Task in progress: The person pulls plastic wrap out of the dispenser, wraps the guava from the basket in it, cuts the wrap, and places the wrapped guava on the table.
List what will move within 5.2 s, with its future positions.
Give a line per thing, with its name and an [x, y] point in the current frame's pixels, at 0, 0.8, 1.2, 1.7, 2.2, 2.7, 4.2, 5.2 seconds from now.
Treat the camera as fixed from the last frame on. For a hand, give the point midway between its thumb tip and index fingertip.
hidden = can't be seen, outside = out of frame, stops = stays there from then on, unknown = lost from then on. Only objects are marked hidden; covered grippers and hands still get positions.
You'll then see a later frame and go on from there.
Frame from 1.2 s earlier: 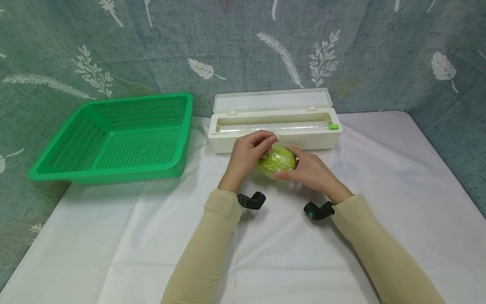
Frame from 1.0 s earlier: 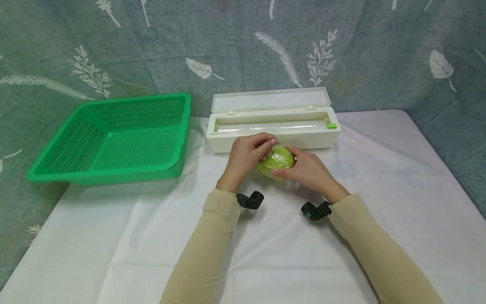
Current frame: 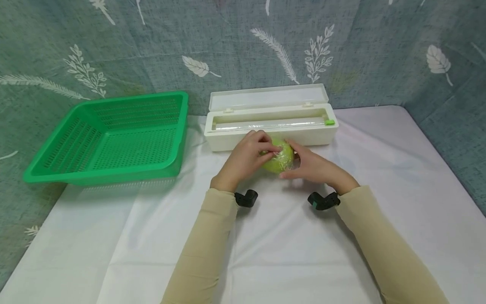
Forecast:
green guava in clear plastic wrap: [278, 156] [278, 154] [277, 154] [273, 155] [274, 155] [274, 157] [273, 156] [268, 159]
left hand: [269, 153] [269, 153] [270, 154] [254, 142] [244, 144] [237, 144] [251, 145] [251, 146]
right hand: [273, 156] [274, 153] [271, 151] [270, 150] [272, 150] [272, 151] [269, 151] [263, 153]

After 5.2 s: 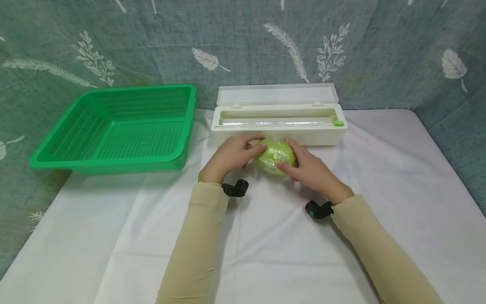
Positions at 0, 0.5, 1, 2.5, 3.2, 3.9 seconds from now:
left hand: [259, 143] [266, 146] [271, 152] [272, 157] [273, 156] [279, 158]
right hand: [271, 150] [264, 159] [263, 161] [277, 156] [275, 154] [280, 154]

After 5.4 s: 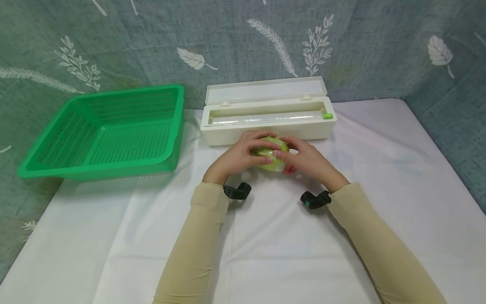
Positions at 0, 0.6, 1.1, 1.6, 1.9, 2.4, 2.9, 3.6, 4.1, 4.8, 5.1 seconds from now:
left hand: [267, 155] [263, 146] [263, 146] [264, 147] [265, 146] [267, 143] [259, 141] [239, 143] [237, 148] stops

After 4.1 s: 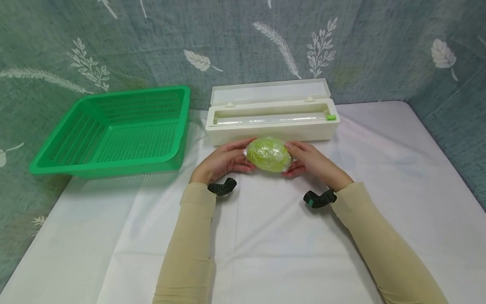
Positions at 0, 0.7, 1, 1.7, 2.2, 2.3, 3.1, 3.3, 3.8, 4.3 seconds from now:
left hand: [242, 148] [240, 147] [241, 147] [245, 145] [247, 145] [247, 144] [247, 153] [246, 155] [250, 157] [255, 163]
right hand: [274, 146] [273, 146] [272, 145] [267, 148] [267, 151] [268, 151] [268, 154] [268, 155] [267, 157] [266, 159]

